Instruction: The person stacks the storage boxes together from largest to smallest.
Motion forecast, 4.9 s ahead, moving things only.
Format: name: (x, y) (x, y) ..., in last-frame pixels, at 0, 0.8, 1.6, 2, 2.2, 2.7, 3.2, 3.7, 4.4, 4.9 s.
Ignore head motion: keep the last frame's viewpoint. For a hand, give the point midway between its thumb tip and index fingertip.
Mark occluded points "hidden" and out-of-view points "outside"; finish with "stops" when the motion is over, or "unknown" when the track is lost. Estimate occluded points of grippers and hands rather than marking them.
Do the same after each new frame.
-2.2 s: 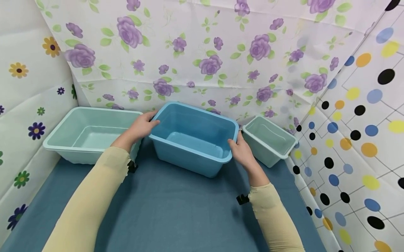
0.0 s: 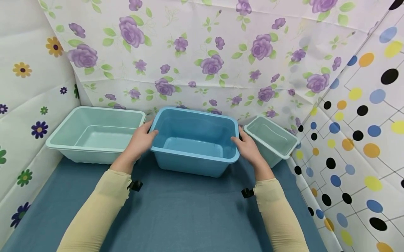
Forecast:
blue plastic storage box: (194, 141) (195, 142) (195, 145) (195, 147) (195, 148) (195, 151) (195, 153) (196, 154) stops
left hand: (155, 124) (153, 127) (153, 130) (153, 131) (152, 132) (151, 136) (151, 140) (151, 141) stops

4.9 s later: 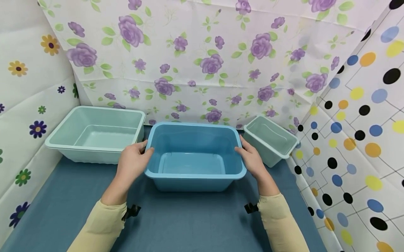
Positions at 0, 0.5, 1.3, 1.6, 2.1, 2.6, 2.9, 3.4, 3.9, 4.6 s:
left hand: (149, 143) (149, 145) (149, 147) (149, 147) (149, 147) (149, 146) (147, 144) (141, 141) (133, 132) (123, 127)

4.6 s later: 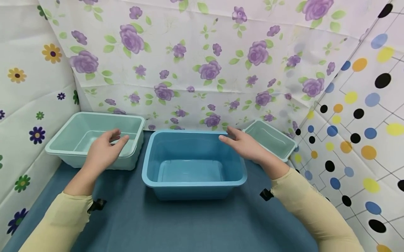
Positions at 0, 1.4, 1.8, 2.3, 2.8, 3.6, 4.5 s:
left hand: (123, 132) (105, 125) (102, 123) (97, 120) (91, 121) (79, 121) (72, 123)
right hand: (221, 131) (190, 128) (181, 126) (168, 124) (154, 124) (137, 129) (128, 135)

